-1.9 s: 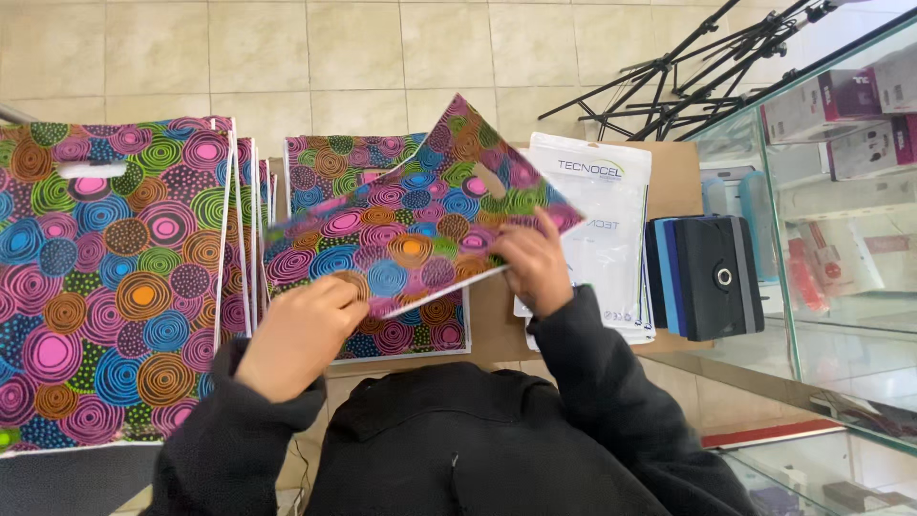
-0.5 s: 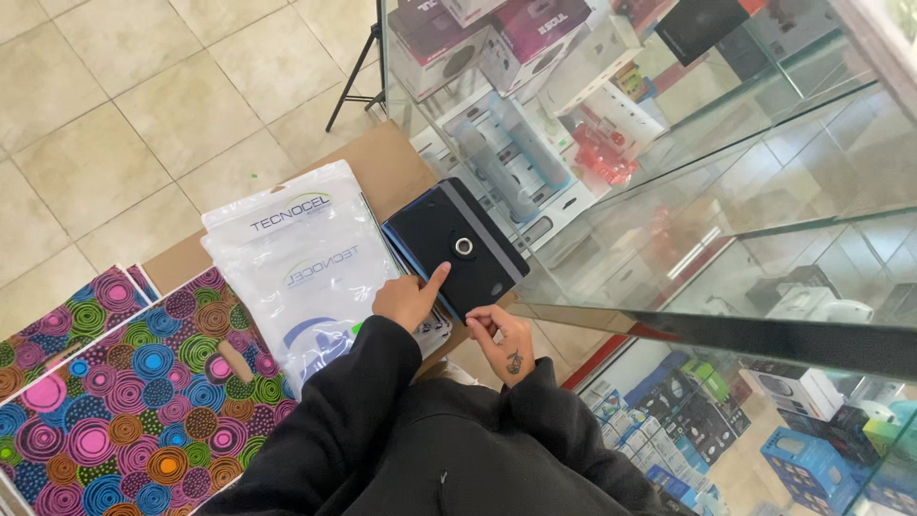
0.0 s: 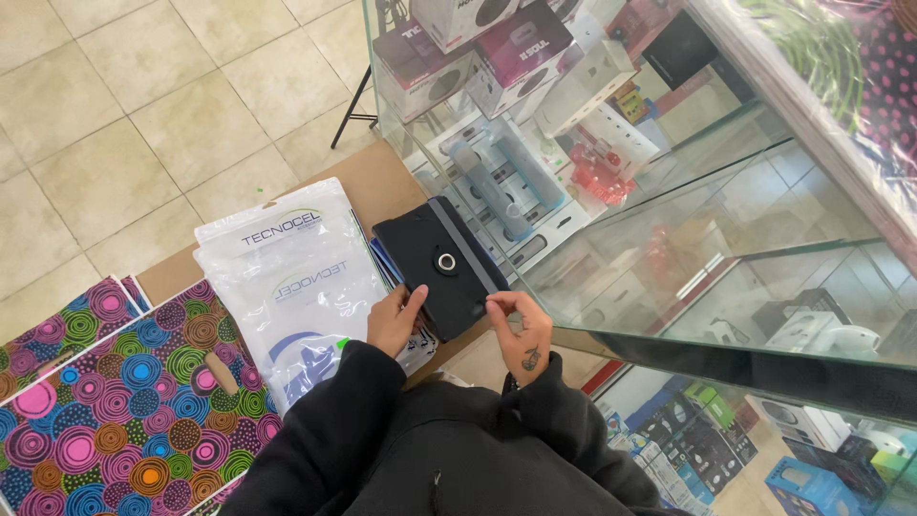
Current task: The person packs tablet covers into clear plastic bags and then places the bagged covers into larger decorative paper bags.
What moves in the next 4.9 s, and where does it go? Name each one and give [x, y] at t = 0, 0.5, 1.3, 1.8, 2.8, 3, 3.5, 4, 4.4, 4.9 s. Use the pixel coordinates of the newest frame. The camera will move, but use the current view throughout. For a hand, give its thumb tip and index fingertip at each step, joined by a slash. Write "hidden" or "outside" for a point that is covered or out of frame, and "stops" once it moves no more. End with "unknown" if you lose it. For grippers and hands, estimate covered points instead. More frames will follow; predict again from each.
black tablet cover: [440, 267] [420, 323] [362, 319] [425, 286] [392, 312] [371, 321] [327, 334] [311, 347] [281, 369] [192, 427]
clear Tecnocel plastic bag: [304, 294] [304, 294] [282, 289] [282, 297] [206, 384] [189, 405] [216, 398] [191, 413] [199, 424] [205, 448]
left hand: [424, 284]/[415, 311] [359, 299]/[400, 297] [354, 363]/[362, 368] [221, 404]/[236, 385] [325, 270]/[304, 282] [320, 315]/[286, 314] [306, 345]/[305, 341] [297, 375]/[284, 391] [292, 380]/[285, 399] [269, 391]/[264, 427]
right hand: [488, 302]/[487, 301] [470, 307]/[454, 295] [424, 316]/[413, 291] [487, 287]/[467, 254] [465, 310]/[459, 283] [447, 311]/[444, 289] [403, 313]/[408, 308] [387, 321]/[391, 295] [362, 343]/[395, 289] [325, 387]/[359, 322]

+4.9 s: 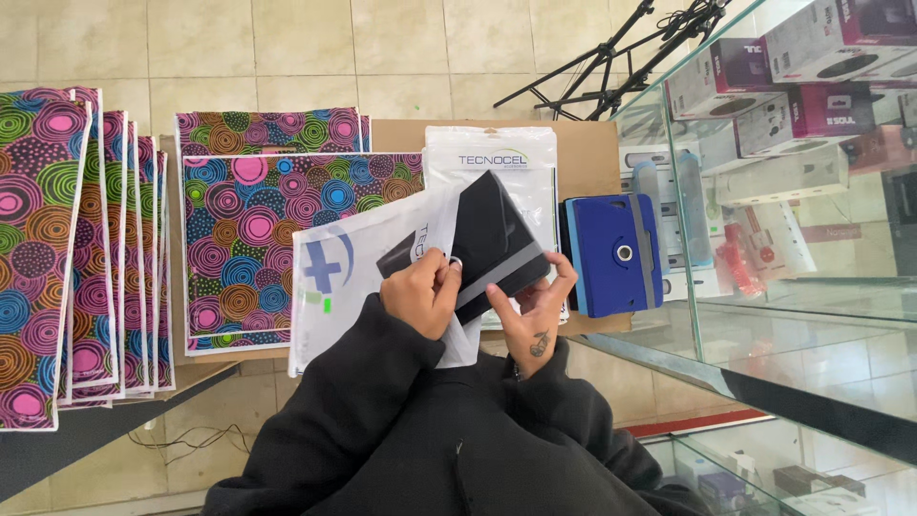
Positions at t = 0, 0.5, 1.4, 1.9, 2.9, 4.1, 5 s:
black tablet cover: [473, 251] [374, 263] [397, 322] [381, 322] [365, 324] [353, 331] [341, 334]
clear Tecnocel plastic bag: [380, 280] [389, 241] [379, 307] [376, 301] [358, 305] [349, 310] [333, 316]
left hand: [455, 265]/[439, 291] [400, 253]/[391, 290] [390, 288]/[380, 289] [391, 282]/[383, 275] [367, 289]/[360, 280] [352, 290]/[347, 287] [305, 303]/[303, 303]
right hand: [491, 290]/[547, 255] [433, 353]/[474, 274] [421, 287]/[448, 241] [421, 284]/[440, 225] [431, 281]/[461, 224] [369, 286]/[376, 282] [353, 290]/[364, 286]

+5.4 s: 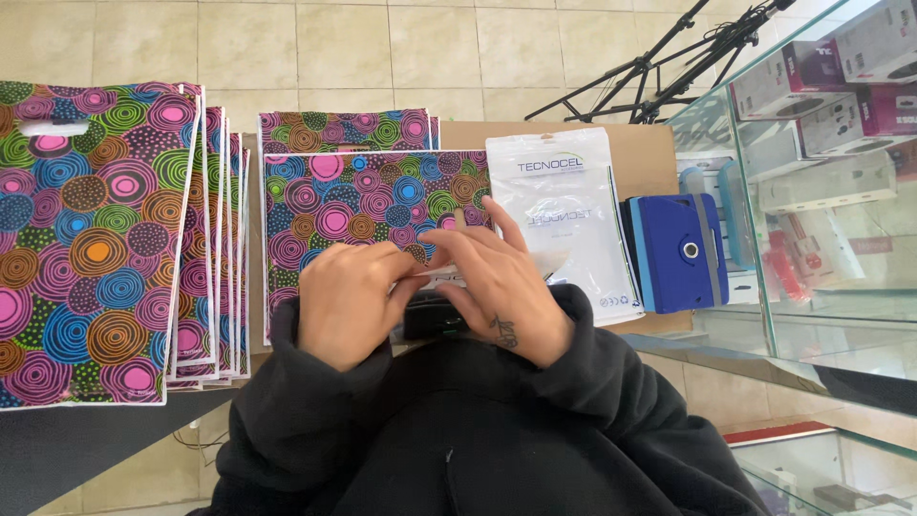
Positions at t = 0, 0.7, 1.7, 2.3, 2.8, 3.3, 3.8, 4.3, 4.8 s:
colorful circle-patterned bag: [375, 226] [375, 226] [375, 226] [375, 226] [375, 226] [375, 226] [375, 226] [375, 226] [394, 228]
black tablet cover: [434, 317] [427, 316] [450, 312] [464, 315] [466, 316] [472, 302] [480, 277] [593, 181] [624, 192]
clear Tecnocel plastic bag: [430, 298] [399, 306] [433, 301] [442, 298] [446, 297] [463, 275] [501, 215] [615, 141] [658, 146]
left hand: [418, 281]/[413, 279] [397, 281]/[390, 276] [399, 286]/[406, 281] [379, 289]/[386, 289] [412, 335]/[402, 281] [431, 313]/[418, 299] [443, 251]/[449, 238] [464, 269]/[456, 260] [475, 277]/[470, 262]
right hand: [438, 282]/[425, 238] [408, 280]/[414, 273] [461, 270]/[463, 260] [515, 270]/[526, 261] [535, 276]/[541, 243] [559, 233]/[561, 215] [522, 290]/[506, 263] [637, 198]/[604, 181] [672, 205]/[674, 184]

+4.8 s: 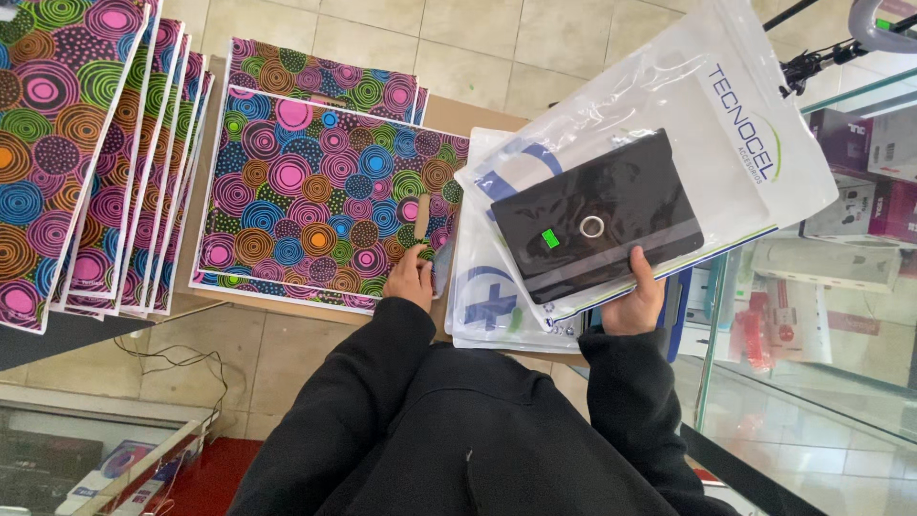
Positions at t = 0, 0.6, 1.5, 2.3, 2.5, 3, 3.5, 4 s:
colorful circle-patterned bag: [332, 198] [327, 205] [321, 249] [366, 258] [363, 244] [357, 225] [316, 234] [300, 301]
black tablet cover: [596, 218] [522, 245] [491, 222] [477, 220] [466, 216] hidden hidden hidden
clear Tecnocel plastic bag: [645, 179] [548, 212] [533, 198] [523, 182] [515, 173] [431, 174] [359, 221] hidden
left hand: [427, 264]/[426, 247] [427, 288]/[424, 257] [453, 316]/[448, 264] [410, 192]/[410, 109] [371, 160]/[397, 126] [326, 156]/[340, 117] [186, 178]/[179, 156] [123, 378]/[168, 326]
right hand: [638, 247]/[651, 223] [557, 242]/[569, 238] [499, 241]/[508, 231] [463, 259]/[478, 243] [445, 283]/[460, 274] [486, 253]/[538, 193] [532, 243]/[569, 215] [529, 203]/[545, 186]

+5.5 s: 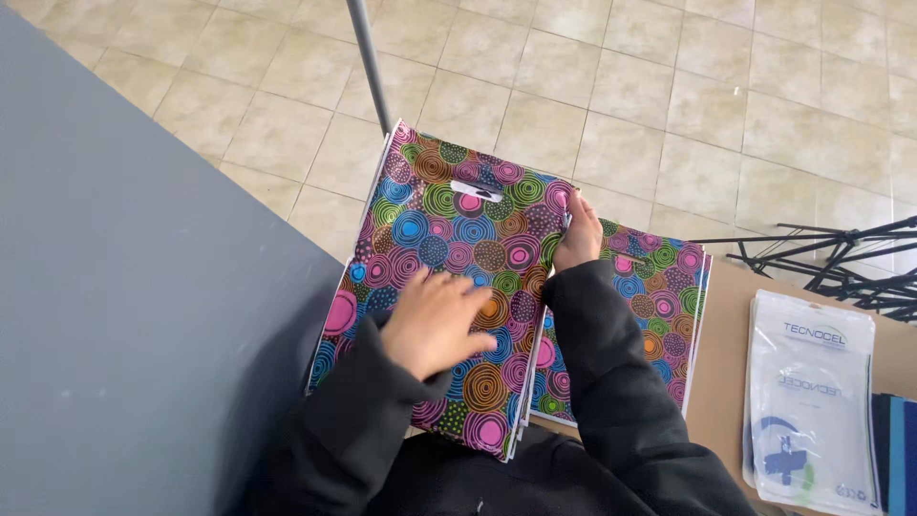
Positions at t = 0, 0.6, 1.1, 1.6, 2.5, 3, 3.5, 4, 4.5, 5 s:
colorful circle-patterned bag: [645, 315] [645, 315] [645, 315] [634, 321] [665, 346] [620, 338] [612, 336] stops
dark blue tablet cover: [906, 451] [906, 451] [906, 451] [906, 451] [906, 451] [906, 451] [906, 451] [915, 455] outside [864, 456]
left hand: [495, 341]/[490, 293] [597, 489]/[620, 441] [640, 442]/[644, 437] [648, 431]/[643, 427] [546, 392]/[544, 393] [571, 426]/[572, 393] [870, 485]/[858, 471] [897, 464]/[835, 430] [889, 434]/[862, 422] [834, 435]/[812, 410]
right hand: [576, 195]/[572, 195] [732, 315]/[729, 319] [789, 431]/[790, 435] [737, 380]/[742, 365] [667, 427]/[675, 427] [611, 433]/[618, 413] [819, 497]/[821, 498] outside outside [890, 467]/[871, 441]

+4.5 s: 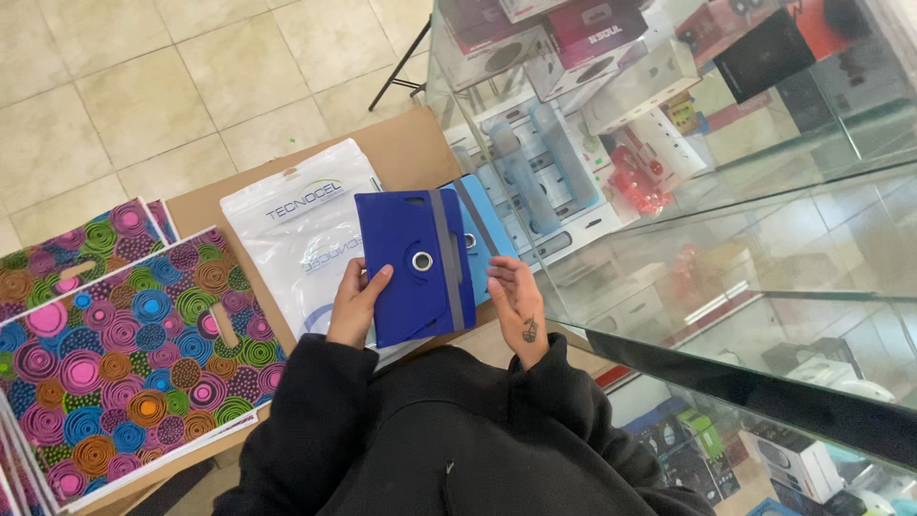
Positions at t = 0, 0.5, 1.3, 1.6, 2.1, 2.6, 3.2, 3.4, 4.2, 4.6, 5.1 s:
dark blue tablet cover: [415, 264] [343, 324] [423, 231] [439, 232] [456, 234] [391, 251] [426, 278] [407, 253] [349, 264] [319, 268] [270, 310]
clear Tecnocel plastic bag: [315, 255] [315, 255] [315, 255] [332, 264] [267, 327] [230, 331] [207, 338] [201, 347] [191, 364] [173, 370] [195, 367]
left hand: [392, 266]/[386, 264] [308, 328]/[311, 302] [395, 372]/[386, 349] [385, 365]/[382, 357] [251, 388]/[247, 393] [138, 356]/[151, 346] [348, 281]/[332, 270] [336, 295]/[319, 293] [324, 330]/[302, 329] [297, 348]/[292, 321] [304, 349]/[287, 310]
right hand: [493, 280]/[494, 261] [413, 293]/[393, 280] [461, 282]/[456, 262] [476, 288]/[473, 268] [491, 300]/[489, 273] [421, 307]/[425, 284] [454, 328]/[458, 322] [445, 298]/[447, 296] [400, 272]/[399, 258] [370, 285]/[402, 203] [351, 309]/[365, 272]

